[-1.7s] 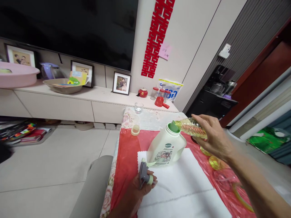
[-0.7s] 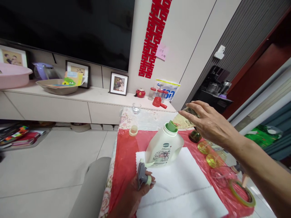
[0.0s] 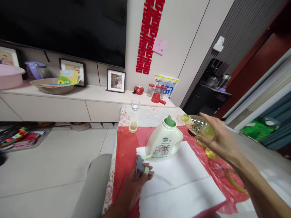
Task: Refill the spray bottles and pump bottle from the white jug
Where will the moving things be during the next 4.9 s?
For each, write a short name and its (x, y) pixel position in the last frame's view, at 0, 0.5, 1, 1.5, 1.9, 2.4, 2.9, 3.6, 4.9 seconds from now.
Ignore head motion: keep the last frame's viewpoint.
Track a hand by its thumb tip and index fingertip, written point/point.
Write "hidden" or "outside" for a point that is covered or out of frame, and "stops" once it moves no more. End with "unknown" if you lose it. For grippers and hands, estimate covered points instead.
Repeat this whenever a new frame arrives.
yellow ribbed spray bottle: (199, 127) (190, 180) (178, 184) (169, 185) (170, 188) (169, 193) (168, 198) (168, 187) (166, 184)
grey and pale green spray head: (141, 166) (136, 157) (142, 162) (144, 165) (145, 166) (146, 166) (145, 167) (142, 163) (139, 163)
left hand: (147, 173)/(147, 165) (140, 163)/(139, 156) (147, 170)/(146, 162) (151, 176)/(151, 166) (152, 177)/(152, 167) (153, 179)/(154, 170) (152, 180)/(153, 171) (148, 173)/(149, 167) (147, 170)/(146, 164)
right hand: (196, 134)/(199, 115) (196, 190)/(192, 167) (182, 195)/(181, 169) (172, 198)/(174, 173) (173, 201)/(174, 175) (177, 196)/(173, 175) (179, 189)/(169, 176) (179, 198)/(178, 171) (174, 199)/(177, 173)

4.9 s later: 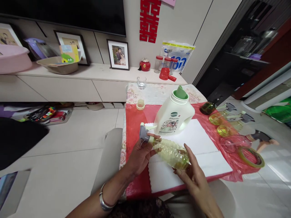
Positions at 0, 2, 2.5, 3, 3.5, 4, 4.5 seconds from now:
yellow ribbed spray bottle: (172, 154) hidden (156, 101) stops
grey and pale green spray head: (145, 134) hidden (160, 87) stops
pink spray bottle: (233, 144) (233, 144) (225, 147) (216, 150) (173, 180) hidden hidden
grey and pink spray head: (262, 137) (262, 137) (259, 140) (256, 142) (181, 153) (168, 143) (137, 124)

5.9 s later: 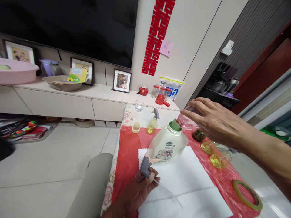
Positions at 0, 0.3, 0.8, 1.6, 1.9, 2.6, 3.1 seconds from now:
pink spray bottle: (188, 119) (188, 117) (196, 121) (188, 188) (175, 191) (170, 202) (169, 194)
grey and pink spray head: (147, 167) (147, 167) (147, 166) (138, 159) (147, 167) (145, 168) (142, 167)
left hand: (151, 176)/(152, 170) (151, 176)/(152, 170) (150, 177)/(152, 170) (142, 165)/(141, 161) (153, 175)/(152, 169) (152, 179)/(154, 175) (149, 174)/(150, 170)
right hand: (203, 119)/(182, 113) (201, 117)/(182, 112) (202, 127)/(194, 111) (190, 200)/(188, 173) (176, 204)/(175, 175) (181, 197)/(177, 175) (181, 206)/(185, 177)

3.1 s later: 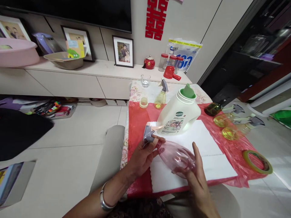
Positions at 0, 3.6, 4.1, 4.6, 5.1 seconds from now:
pink spray bottle: (177, 157) (155, 112) stops
grey and pink spray head: (149, 134) (161, 95) stops
yellow ribbed spray bottle: (232, 133) (179, 174) (196, 163) (207, 157) (227, 105)
grey and pale green spray head: (256, 121) (178, 146) (177, 143) (146, 123) (154, 136)
left hand: (157, 141)/(158, 138) (191, 177)/(181, 153) (182, 157)/(185, 147) (151, 133)/(151, 127) (157, 139)/(158, 135)
right hand: (188, 167)/(194, 145) (183, 162)/(174, 152) unknown

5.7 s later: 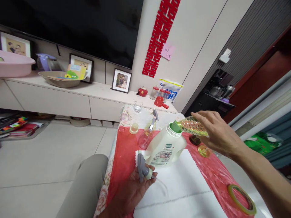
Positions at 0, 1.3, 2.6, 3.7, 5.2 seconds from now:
yellow ribbed spray bottle: (193, 127) (188, 120) (177, 199) (164, 201) (159, 196)
grey and pale green spray head: (143, 168) (143, 168) (138, 162) (145, 170) (138, 163)
left hand: (146, 175)/(147, 167) (147, 175)/(147, 167) (143, 171)/(142, 161) (149, 183)/(149, 172) (143, 175)/(142, 165)
right hand: (201, 131)/(192, 115) (201, 120)/(186, 112) (176, 210)/(180, 181) (162, 215)/(168, 183) (178, 203)/(172, 182)

